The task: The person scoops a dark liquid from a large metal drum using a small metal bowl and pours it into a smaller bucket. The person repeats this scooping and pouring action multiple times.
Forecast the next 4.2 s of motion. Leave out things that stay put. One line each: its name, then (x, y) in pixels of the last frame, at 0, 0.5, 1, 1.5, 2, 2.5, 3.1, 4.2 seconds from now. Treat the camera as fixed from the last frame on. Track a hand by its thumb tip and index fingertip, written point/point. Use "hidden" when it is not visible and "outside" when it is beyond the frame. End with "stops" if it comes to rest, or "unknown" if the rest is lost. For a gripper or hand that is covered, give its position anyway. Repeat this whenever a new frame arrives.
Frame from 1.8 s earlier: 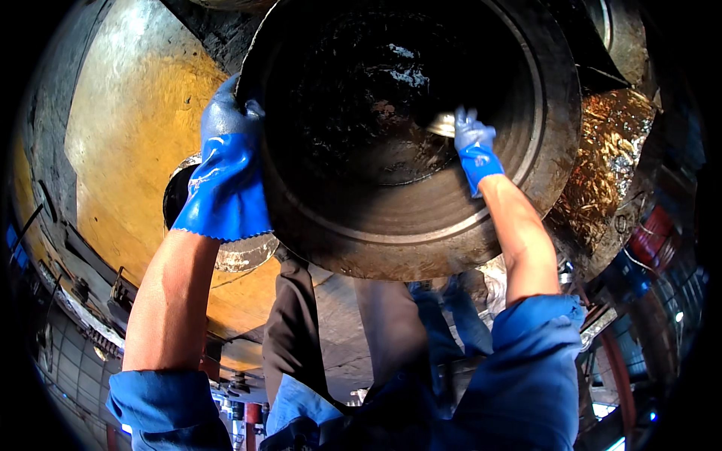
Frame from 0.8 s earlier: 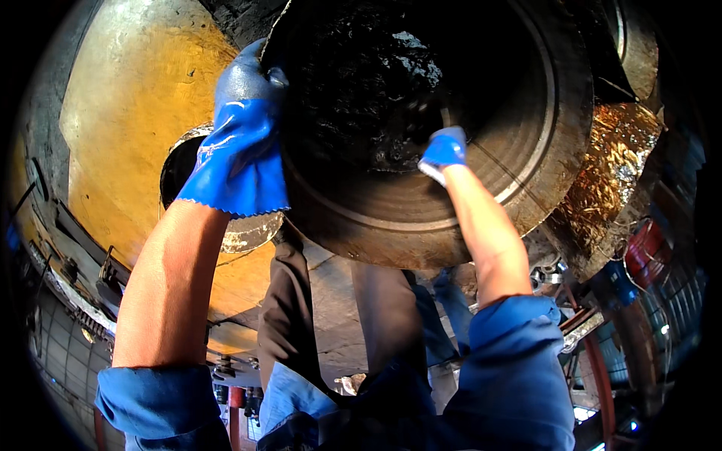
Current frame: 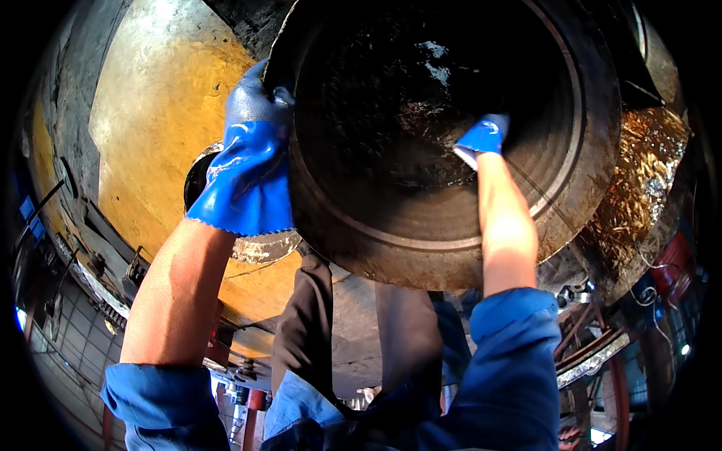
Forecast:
small metal bowl: (483, 110) (370, 136) (380, 144) (460, 29) hidden hidden (508, 102) (384, 156)
left hand: (280, 81)/(273, 61) (286, 75)/(276, 61) (300, 81)/(289, 57) (303, 86)/(298, 65) (308, 87)/(303, 57) (292, 95)/(289, 70) (294, 89)/(289, 61) (270, 74)/(270, 63)
right hand: (475, 97)/(474, 93) (387, 152)/(388, 150) (393, 157)/(393, 167) (498, 72)/(489, 76) outside outside (490, 114)/(492, 112) (408, 173)/(404, 186)

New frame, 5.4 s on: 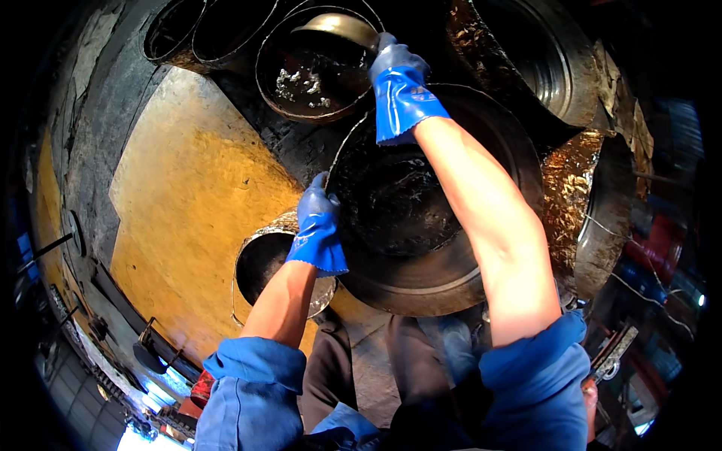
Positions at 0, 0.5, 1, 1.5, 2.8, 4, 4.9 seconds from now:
small metal bowl: (336, 33) (431, 81) (471, 184) (430, 199) (442, 141) (450, 167) (464, 191)
left hand: (327, 192)/(323, 173) (323, 188)/(321, 169) (314, 184)/(312, 171) (310, 179)/(307, 173) (334, 189)/(329, 173) (328, 190)/(322, 170) (303, 200)/(302, 180)
right hand: (383, 64)/(390, 47) (438, 90)/(433, 83) (465, 199)/(471, 203) (423, 222)/(426, 220) (464, 159)/(458, 161) (457, 192)/(453, 192) (479, 196)/(465, 194)

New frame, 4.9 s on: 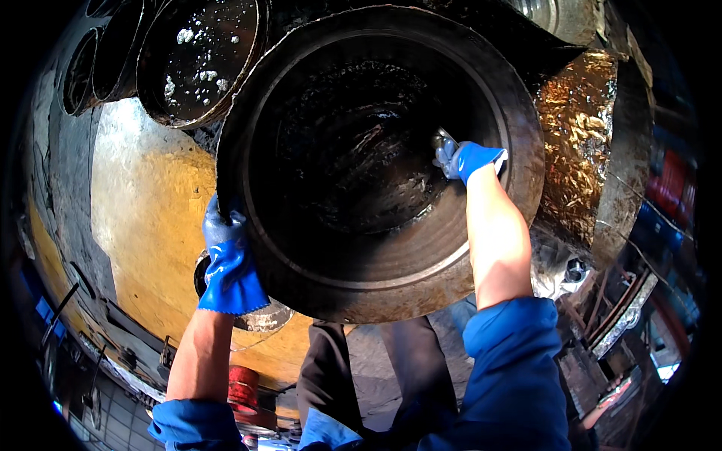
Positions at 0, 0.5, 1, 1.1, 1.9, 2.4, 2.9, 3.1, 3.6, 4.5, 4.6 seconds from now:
small metal bowl: (443, 144) (450, 139) (429, 110) (430, 111) (433, 124) hidden hidden hidden (424, 91) (434, 137) (440, 163)
left hand: (231, 211)/(225, 189) (237, 211)/(228, 187) (238, 213)/(228, 188) (237, 213)/(227, 186) (240, 212)/(228, 184) (244, 213)/(234, 184) (242, 209)/(233, 181) (242, 207)/(235, 181) (239, 202)/(231, 179) (233, 198)/(225, 180) (236, 195)/(229, 177)
right hand: (464, 147)/(445, 148) (470, 150)/(455, 143) (434, 113)/(453, 97) (408, 90)/(430, 78) (430, 126)/(448, 119) (393, 114)/(410, 113) (347, 97)/(363, 89) (308, 123)/(319, 113) (403, 96)/(408, 84) (441, 129)/(434, 123) (450, 151)/(442, 143)

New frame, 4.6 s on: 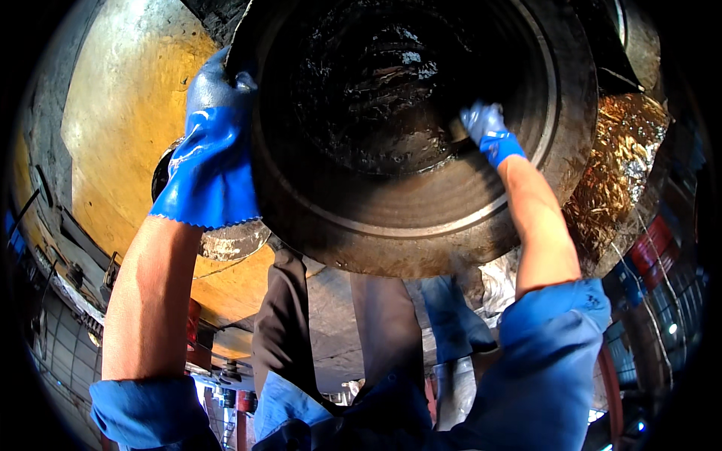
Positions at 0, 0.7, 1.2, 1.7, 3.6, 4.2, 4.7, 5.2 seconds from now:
small metal bowl: (460, 124) (462, 116) (417, 122) (453, 110) (377, 128) hidden hidden (465, 35)
left hand: (239, 74)/(236, 53) (242, 67)/(233, 51) (246, 69)/(243, 51) (248, 66)/(242, 50) (263, 75)/(258, 48) stops
right hand: (476, 116)/(469, 106) (469, 109)/(472, 100) (421, 133)/(425, 133) (461, 125)/(469, 128) (400, 140)/(394, 148) unknown

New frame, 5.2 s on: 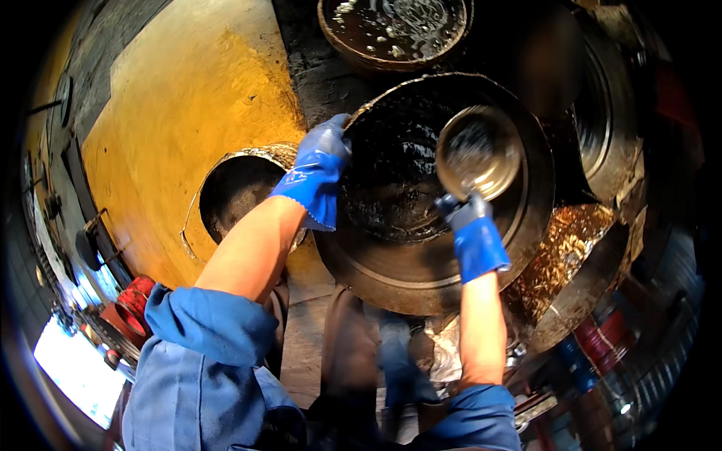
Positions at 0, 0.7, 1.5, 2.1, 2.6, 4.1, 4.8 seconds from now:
small metal bowl: (478, 153) (468, 206) (460, 178) (448, 197) (448, 196) (477, 179) (391, 149)
left hand: (350, 139)/(353, 119) (325, 137)/(333, 115) (314, 136)/(324, 114) (311, 127)/(319, 113) (303, 121)/(310, 107) (318, 136)/(325, 116) (321, 133)/(332, 115)
right hand: (469, 183)/(462, 183) (469, 213)/(466, 204) (444, 187)/(444, 186) (432, 208)/(455, 208) (431, 210)/(459, 212) (464, 168)/(485, 173) (388, 136)/(400, 129)

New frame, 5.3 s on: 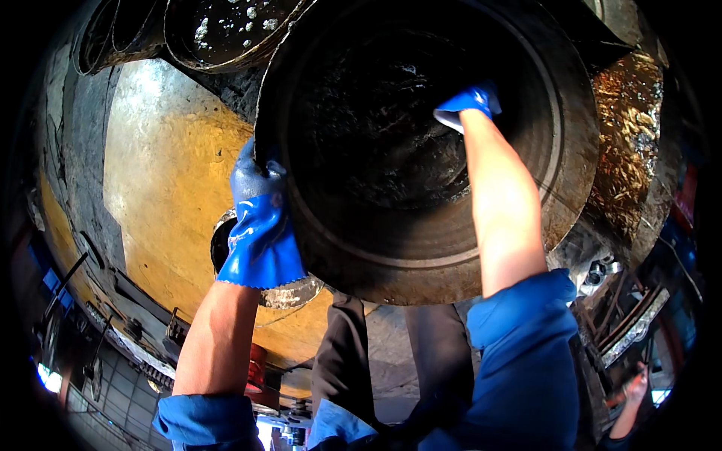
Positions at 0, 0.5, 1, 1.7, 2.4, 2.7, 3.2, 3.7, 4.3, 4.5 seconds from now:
small metal bowl: (481, 90) (437, 101) (383, 119) (361, 143) (385, 179) (427, 116) outside outside (474, 115) (431, 90)
left hand: (266, 159)/(262, 133) (267, 165)/(264, 141) (262, 160)/(257, 135) (269, 150)/(262, 132) (281, 155)/(272, 132) (290, 149)/(284, 128) (291, 151)/(284, 127) (287, 155)/(281, 133) (281, 148)/(273, 126) (277, 146)/(270, 132)
right hand: (459, 87)/(472, 77) (418, 76)/(434, 63) (371, 116)/(383, 93) (369, 141)/(372, 131) (409, 185)/(410, 182) (458, 126)/(455, 120) outside outside (466, 117)/(466, 117) (416, 87)/(416, 84)

